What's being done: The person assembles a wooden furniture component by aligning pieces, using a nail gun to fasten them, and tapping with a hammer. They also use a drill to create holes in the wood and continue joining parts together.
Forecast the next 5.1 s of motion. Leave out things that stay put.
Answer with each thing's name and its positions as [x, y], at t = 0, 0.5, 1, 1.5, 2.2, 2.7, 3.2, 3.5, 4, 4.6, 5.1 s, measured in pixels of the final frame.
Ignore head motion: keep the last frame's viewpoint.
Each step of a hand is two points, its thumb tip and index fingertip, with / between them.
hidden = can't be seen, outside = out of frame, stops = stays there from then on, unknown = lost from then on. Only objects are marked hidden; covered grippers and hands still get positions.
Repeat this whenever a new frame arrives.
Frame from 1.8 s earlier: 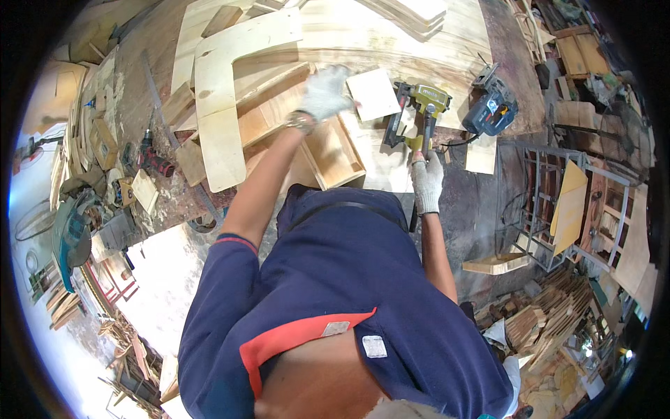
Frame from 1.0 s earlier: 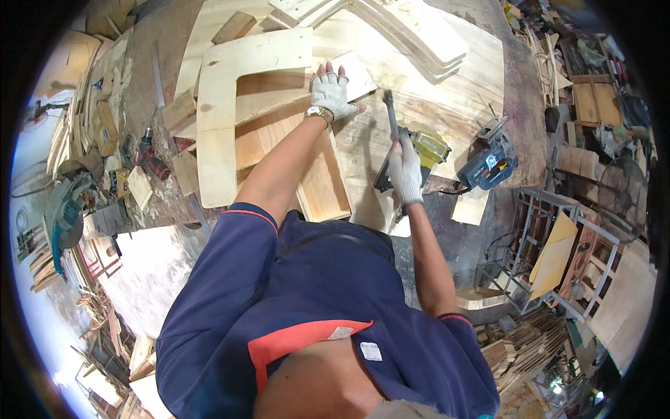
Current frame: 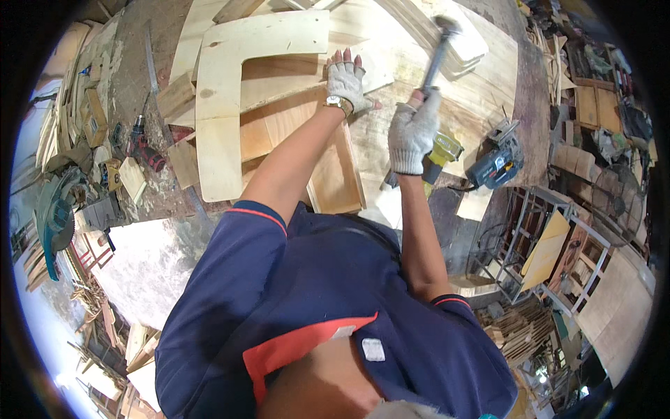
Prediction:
claw hammer: [437, 59] [396, 98] [404, 75] [397, 94] stops
L-shaped plywood panel: [220, 67] [220, 67] [220, 77] [235, 38] [226, 37] [227, 32] [226, 27] [226, 27] [227, 28] [223, 48] [230, 68]
left hand: [379, 106]/[356, 57] [379, 107]/[358, 58] [228, 121]/[199, 122] [219, 91]/[191, 93] [223, 82]/[203, 79] [214, 81]/[206, 71] [209, 80]/[199, 74] [217, 77]/[200, 73] [218, 80]/[197, 74] [216, 88]/[207, 77] [235, 90]/[210, 91]
right hand: [409, 105]/[414, 103] [387, 121]/[392, 122] [403, 109]/[410, 96] [351, 236]/[354, 232] [325, 152]/[332, 146] [350, 146]/[354, 140] [307, 154]/[311, 149] [306, 146]/[311, 140] [343, 144]/[344, 138] [310, 158]/[314, 155] [313, 175]/[320, 172]

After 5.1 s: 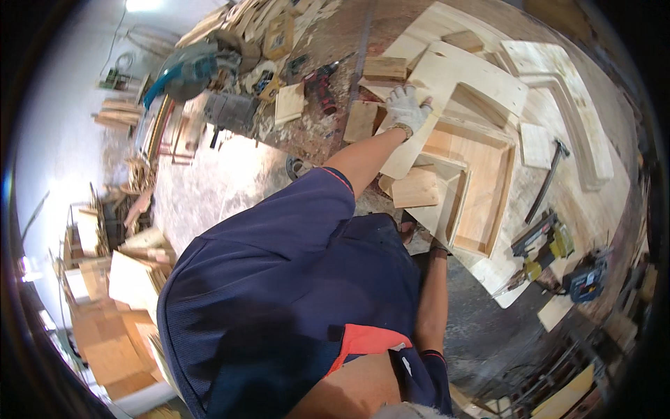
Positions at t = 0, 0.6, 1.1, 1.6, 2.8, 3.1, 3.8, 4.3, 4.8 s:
claw hammer: [548, 180] [548, 180] [548, 180] [548, 180] [548, 160] [585, 203] [640, 162] [597, 175] [617, 173]
L-shaped plywood panel: [437, 82] [439, 80] [437, 82] [436, 75] [507, 73] [547, 104] [548, 115] stops
left hand: [430, 102]/[409, 88] [435, 102]/[414, 89] [435, 103]/[412, 91] [430, 101]/[407, 86] [487, 72]/[478, 84] [542, 104]/[519, 101] [544, 117]/[520, 111] stops

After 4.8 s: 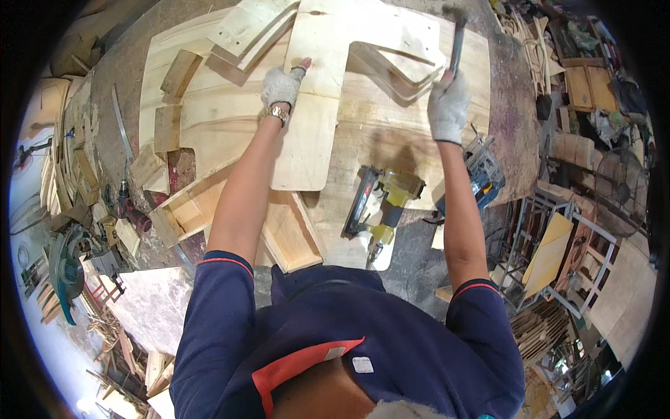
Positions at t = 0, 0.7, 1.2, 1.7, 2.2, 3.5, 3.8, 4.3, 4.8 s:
claw hammer: [457, 44] [441, 102] [440, 115] stops
L-shaped plywood panel: [319, 54] [252, 99] [217, 165] [257, 149] [254, 142] [266, 152] [255, 127] [202, 141] [230, 131]
left hand: [313, 62]/[290, 73] [222, 127]/[222, 135] [188, 182]/[176, 186] [240, 171]/[225, 154] [274, 234]/[271, 226] [243, 215]/[256, 202] [234, 206]/[248, 194] [207, 219]/[214, 204] [228, 212]/[238, 199]
right hand: [437, 74]/[438, 83] [427, 105]/[444, 88] [316, 203]/[319, 215] [335, 232]/[346, 228] [334, 207]/[340, 206] [307, 239]/[307, 225] [316, 210]/[318, 194] [311, 135]/[334, 97] [303, 129]/[332, 92]

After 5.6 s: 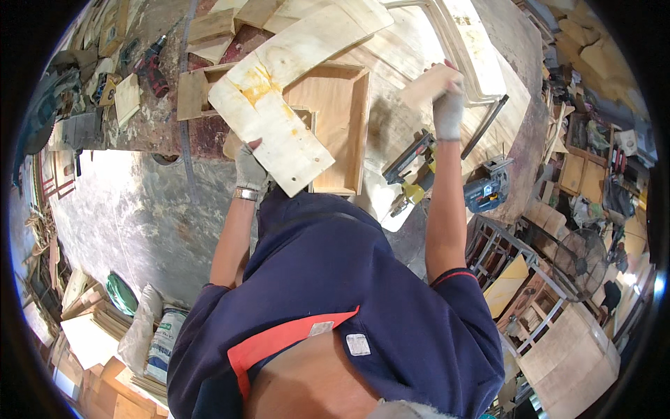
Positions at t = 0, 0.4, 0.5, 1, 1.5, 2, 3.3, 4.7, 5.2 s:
claw hammer: [485, 126] [485, 126] [485, 126] [492, 114] [509, 113] [322, 154] [375, 129] [412, 107] [412, 107]
small square plywood piece: [428, 87] [401, 113] [381, 119] [285, 122] [289, 136] [301, 139] [306, 138] [313, 157] [310, 150]
L-shaped plywood panel: [272, 71] [284, 76] [282, 77] [281, 71] [281, 71] [281, 71] [281, 71] [329, 66] [332, 61]
left hand: [257, 139]/[267, 131] [275, 147]/[266, 152] [282, 136]/[274, 137] [260, 120]/[258, 112] [294, 150]/[281, 99] [311, 151]/[301, 101] [311, 153]/[302, 101] [301, 122]/[284, 110] [302, 148]/[287, 117]
right hand: [444, 80]/[443, 63] [435, 102]/[421, 91] [410, 98]/[397, 93] [465, 119]/[480, 126] [487, 128]/[486, 130] [344, 166]/[340, 155] [379, 139]/[387, 138] [331, 137]/[336, 143] [331, 159]/[340, 131]

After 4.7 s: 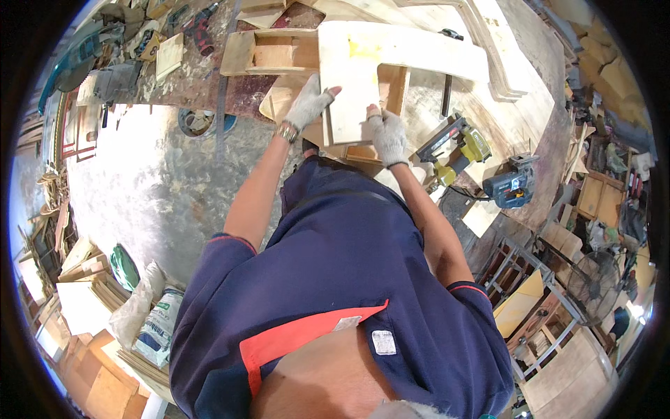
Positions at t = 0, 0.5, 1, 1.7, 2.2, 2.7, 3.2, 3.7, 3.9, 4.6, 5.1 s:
small square plywood piece: [352, 115] [353, 105] [352, 104] [346, 108] [353, 108] [351, 107] [347, 102] stops
left hand: [340, 90]/[324, 81] [339, 115]/[328, 82] [330, 133]/[334, 101] [323, 101]/[322, 78] [329, 101]/[325, 96] [324, 124]/[320, 107] [322, 118]/[319, 106] [322, 116]/[318, 102] [322, 117]/[319, 103] [321, 108]/[317, 97] [324, 109]/[321, 98]
right hand: [368, 108]/[372, 119] [366, 131]/[377, 105] [362, 134]/[375, 119] [374, 96]/[382, 95] [377, 91]/[377, 97] [365, 135]/[373, 106] [360, 132]/[371, 103] stops

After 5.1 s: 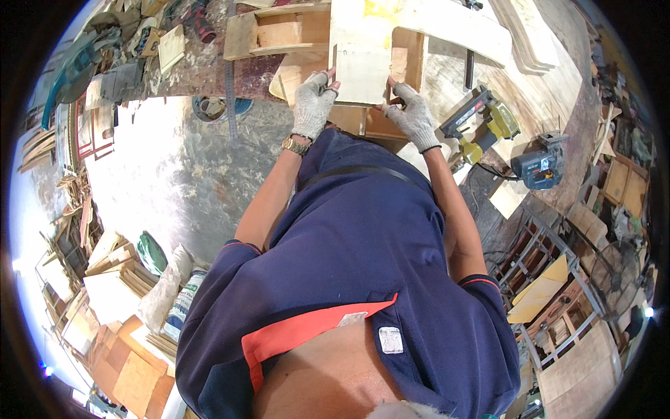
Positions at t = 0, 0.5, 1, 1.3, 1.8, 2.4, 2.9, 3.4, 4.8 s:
left hand: [338, 85]/[333, 74] [337, 85]/[333, 72] [337, 85]/[333, 71] [336, 85]/[334, 76] [328, 74]/[323, 70] [349, 70]/[332, 78] [349, 70]/[333, 78] [355, 80]/[343, 77] [351, 81]/[345, 91]
right hand: [378, 106]/[389, 77] [377, 107]/[387, 79] [377, 107]/[387, 78] [376, 107]/[388, 78] [382, 92]/[392, 81] [383, 95]/[388, 83] [379, 95]/[382, 89] [377, 96]/[381, 88] [484, 129]/[488, 132]

